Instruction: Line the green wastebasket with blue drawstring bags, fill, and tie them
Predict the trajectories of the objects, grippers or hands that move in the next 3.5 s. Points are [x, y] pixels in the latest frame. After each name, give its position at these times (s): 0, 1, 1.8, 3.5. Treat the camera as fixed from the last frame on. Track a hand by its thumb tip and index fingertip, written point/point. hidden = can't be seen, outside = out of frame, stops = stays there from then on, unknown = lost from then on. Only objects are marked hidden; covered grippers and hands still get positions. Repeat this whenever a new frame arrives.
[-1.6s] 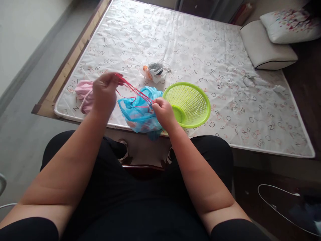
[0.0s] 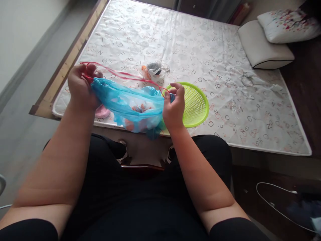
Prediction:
blue drawstring bag: [131, 106] [141, 104] [139, 110] [131, 105]
left hand: [88, 64]/[90, 68] [140, 126]/[147, 126] [134, 95]/[130, 94] [140, 97]/[129, 78]
right hand: [167, 92]/[167, 82] [136, 109]/[138, 109] [154, 94]/[155, 96] [144, 106]/[144, 97]

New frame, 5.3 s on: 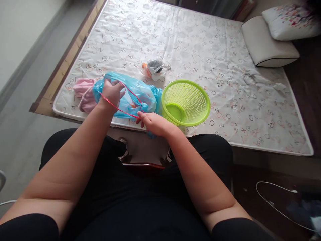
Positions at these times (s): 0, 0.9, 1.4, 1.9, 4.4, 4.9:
blue drawstring bag: [129, 96] [137, 95] [143, 96] [125, 89] hidden hidden
left hand: [124, 83]/[119, 74] [138, 118]/[141, 104] [129, 97]/[133, 91] [74, 62]/[111, 66] unknown
right hand: [134, 114]/[137, 127] [146, 116]/[147, 114] [147, 115]/[145, 110] [151, 103]/[146, 97] [150, 100]/[147, 101] [144, 101]/[142, 104]

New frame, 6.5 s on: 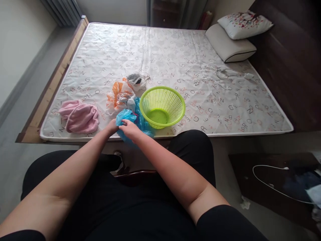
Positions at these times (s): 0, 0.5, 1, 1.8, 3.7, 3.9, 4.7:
blue drawstring bag: [127, 123] [116, 111] [107, 100] [94, 107] stops
pink towel: [79, 117] [79, 117] [79, 117] [79, 117] hidden [123, 126] [139, 105]
right hand: [118, 126]/[119, 120] [127, 119]/[127, 115] [125, 120]/[124, 118] [117, 131]/[116, 132] unknown

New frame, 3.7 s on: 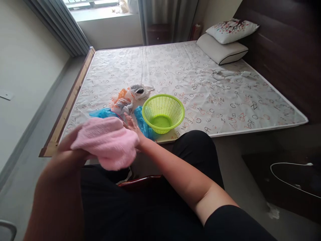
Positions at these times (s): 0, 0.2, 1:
pink towel: hidden [127, 133] [135, 110]

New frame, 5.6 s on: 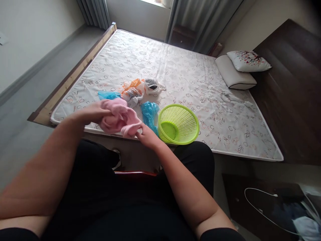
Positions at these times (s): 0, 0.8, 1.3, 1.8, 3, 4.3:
blue drawstring bag: [150, 116] [150, 119] [138, 113] [146, 112] [146, 113] [143, 115]
pink towel: [119, 118] [94, 104] stops
left hand: [119, 115]/[118, 109] [124, 108]/[123, 111] [136, 101]/[140, 112] [140, 107]/[143, 100] [142, 110]/[142, 103] [133, 102]/[134, 105]
right hand: [134, 132]/[132, 126] [148, 135]/[149, 134] [148, 109]/[145, 103] [151, 110]/[157, 101] [152, 105]/[152, 107] [154, 106]/[158, 108]

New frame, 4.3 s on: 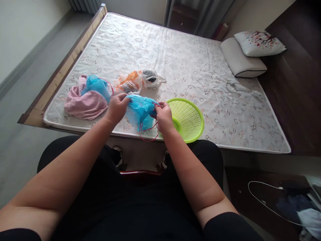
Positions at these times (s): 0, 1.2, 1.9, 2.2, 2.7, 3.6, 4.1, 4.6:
blue drawstring bag: [141, 112] [133, 112] [139, 118] [139, 118] [141, 115] [137, 118] [142, 116] [141, 117]
left hand: [129, 98]/[130, 102] [121, 100]/[122, 93] [140, 114]/[141, 104] [142, 104]/[140, 112] [147, 109]/[145, 116] [145, 110]/[149, 111] [145, 106]/[142, 99] [146, 110]/[145, 105]
right hand: [153, 102]/[157, 104] [173, 87]/[165, 95] [159, 94]/[157, 96] [153, 103]/[155, 92] [129, 124]/[132, 127] [145, 114]/[144, 106] [153, 102]/[157, 101] [147, 109]/[147, 103]

